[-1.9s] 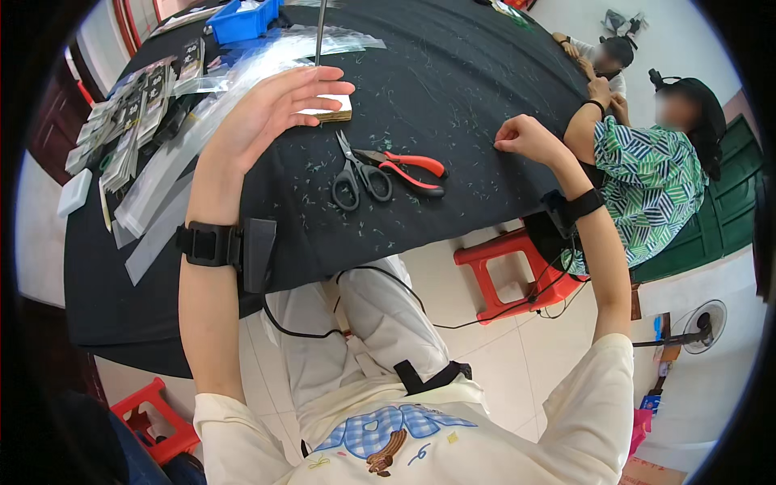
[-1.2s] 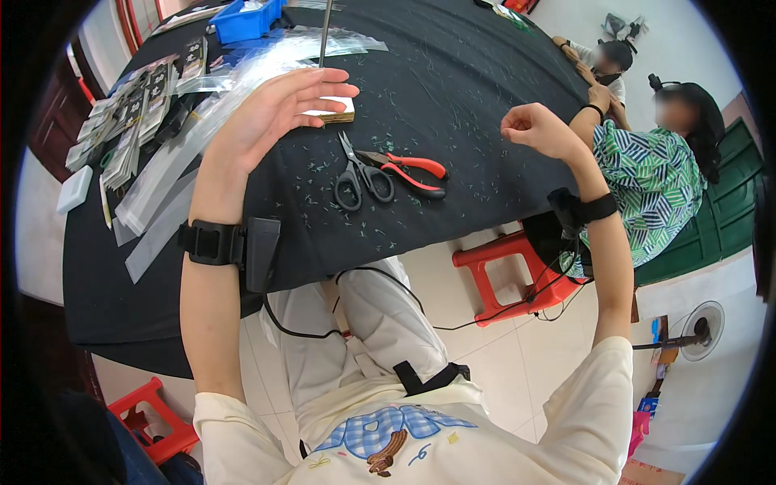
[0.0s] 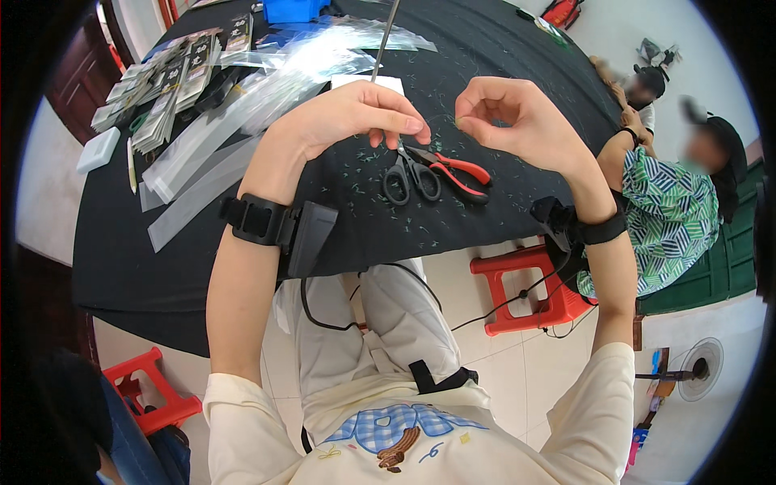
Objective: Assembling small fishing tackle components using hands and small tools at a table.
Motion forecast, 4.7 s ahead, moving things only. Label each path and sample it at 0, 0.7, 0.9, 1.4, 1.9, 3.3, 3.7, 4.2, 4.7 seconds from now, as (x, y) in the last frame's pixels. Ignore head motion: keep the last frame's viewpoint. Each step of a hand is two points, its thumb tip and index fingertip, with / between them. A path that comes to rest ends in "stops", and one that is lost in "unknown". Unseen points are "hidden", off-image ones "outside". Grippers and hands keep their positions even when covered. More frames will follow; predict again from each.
thin green fishing line: (444, 124) (438, 133) (435, 134) (422, 131) (412, 134) (385, 129) (389, 126) stops
left hand: (418, 126)/(424, 134) (413, 116)/(415, 129) (409, 111)/(412, 125) (365, 45)/(367, 68) (379, 53)/(399, 67) (383, 53)/(405, 66) (382, 51)/(403, 63) (375, 48)/(399, 59) (373, 43)/(407, 27)
right hand: (466, 130)/(461, 126) (464, 143)/(459, 138) (462, 147)/(457, 143) (465, 147)/(462, 146) (450, 161)/(448, 160) (406, 145)/(406, 141) (417, 141)/(416, 139) (424, 141)/(424, 142) (422, 143)/(422, 142)

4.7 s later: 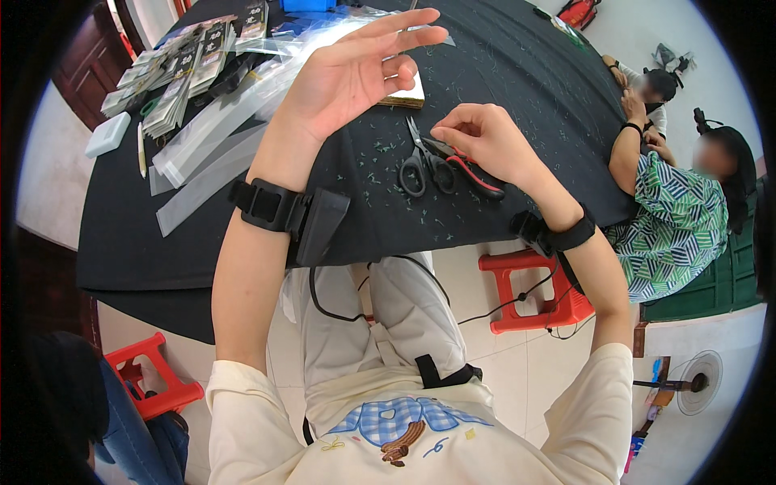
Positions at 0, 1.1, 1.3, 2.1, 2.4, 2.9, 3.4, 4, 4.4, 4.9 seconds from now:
thin green fishing line: (412, 115) (420, 107) (423, 107) (392, 129) (400, 126) (433, 138) (433, 144) (430, 135) (428, 131) (427, 122)
left hand: (395, 31)/(429, 18) (418, 22)/(375, 4) (423, 35)/(375, 7) (388, 20)/(425, 25) (389, 20)/(433, 24) (443, 114)/(442, 120) (433, 148)/(422, 150) (428, 142)/(421, 145) (425, 139)/(419, 142) (428, 129)/(419, 134)
right hand: (439, 135)/(439, 134) (438, 128)/(438, 130) (441, 130)/(442, 131) (413, 166)/(417, 163) (421, 156)/(421, 153) (439, 148)/(437, 150) (439, 148)/(438, 149) (438, 137)/(434, 139) (435, 132)/(430, 138) (440, 124)/(425, 124)

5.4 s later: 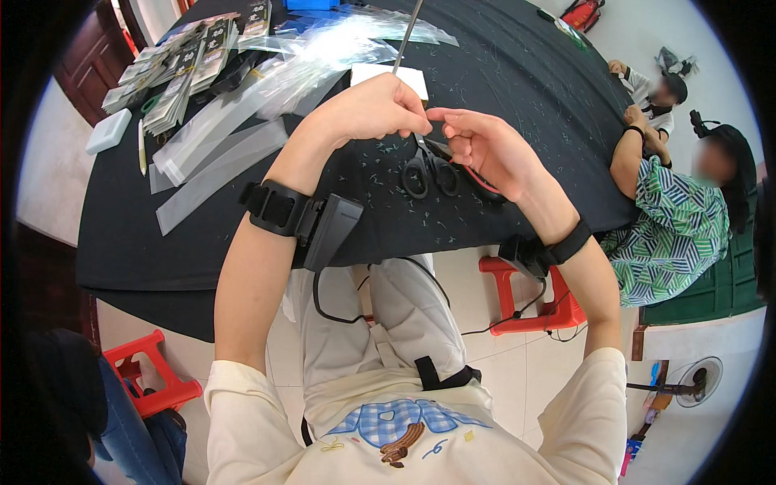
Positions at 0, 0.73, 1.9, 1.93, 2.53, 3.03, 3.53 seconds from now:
thin green fishing line: (430, 122) (441, 124) (445, 128) (444, 128) (444, 134) (444, 129) (437, 126)
left hand: (429, 131)/(420, 134) (438, 116)/(434, 122) (437, 129)/(433, 131) (437, 129)/(433, 132) (439, 141)/(432, 142) (439, 133)/(432, 135) (433, 132)/(427, 134)
right hand: (452, 118)/(428, 116) (448, 131)/(427, 140) (459, 128)/(445, 131) stops

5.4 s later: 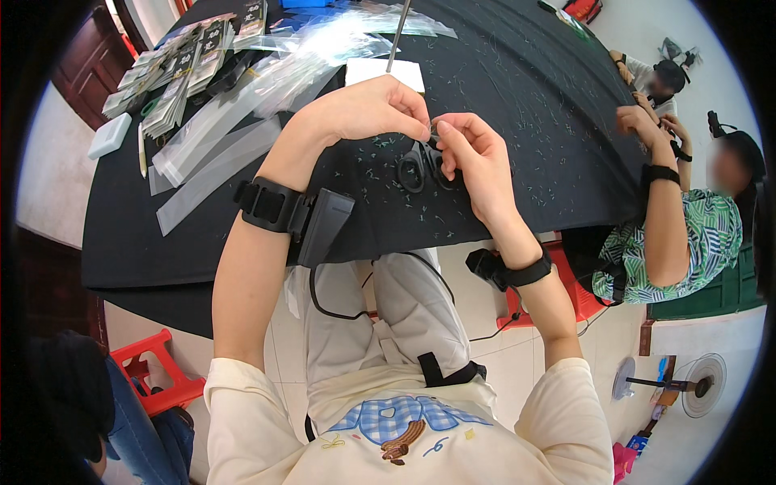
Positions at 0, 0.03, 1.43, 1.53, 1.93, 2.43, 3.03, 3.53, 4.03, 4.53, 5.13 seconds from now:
thin green fishing line: (433, 129) (433, 129) (441, 131) (441, 132) (440, 136) (436, 141) (432, 141) (430, 140) (430, 145) (445, 140) (431, 121)
left hand: (428, 138)/(422, 138) (429, 138)/(423, 138) (436, 136)/(431, 139) (435, 137)/(430, 140) (435, 140)/(429, 143) (431, 148)/(423, 150) (428, 152)/(422, 151) (429, 154)/(420, 155) (428, 161)/(419, 160) (435, 128)/(430, 138) (376, 21)/(418, 34)
right hand: (442, 124)/(433, 124) (442, 124)/(433, 124) (448, 137)/(447, 136) (448, 137)/(448, 136) (448, 137)/(448, 136) (445, 140)/(442, 139) (441, 145)/(439, 142) (437, 145)/(437, 140) (432, 153)/(435, 148) (446, 145)/(450, 144) (461, 138)/(463, 139)

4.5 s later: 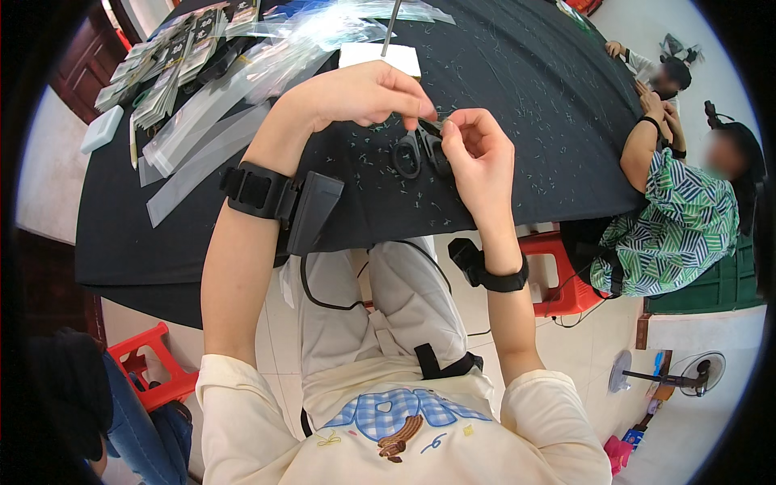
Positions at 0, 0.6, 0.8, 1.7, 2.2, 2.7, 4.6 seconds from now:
thin green fishing line: (440, 122) (425, 103) (451, 113) stops
left hand: (430, 110)/(425, 121) (369, 1)/(412, 14) (435, 83)/(445, 93) (440, 107)/(440, 116) (444, 121)/(444, 121) (444, 122)/(440, 120) (441, 123)/(435, 121)
right hand: (442, 128)/(445, 127) (457, 121)/(459, 123) stops

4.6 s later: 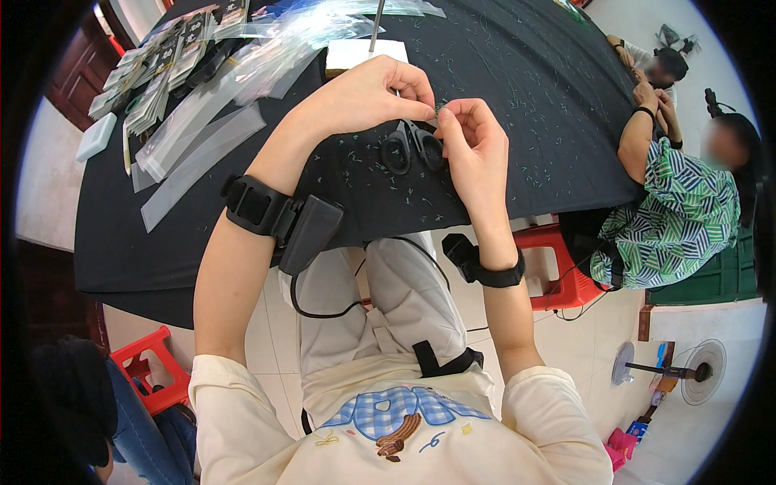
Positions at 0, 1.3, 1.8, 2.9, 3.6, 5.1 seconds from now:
thin green fishing line: (438, 110) (428, 110) (427, 108) (425, 109) (400, 100) (380, 95)
left hand: (430, 117)/(424, 115) (426, 115)/(422, 119) (425, 112)/(421, 115) (425, 105)/(417, 115) (395, 46)/(408, 62) (341, 18)/(358, 25)

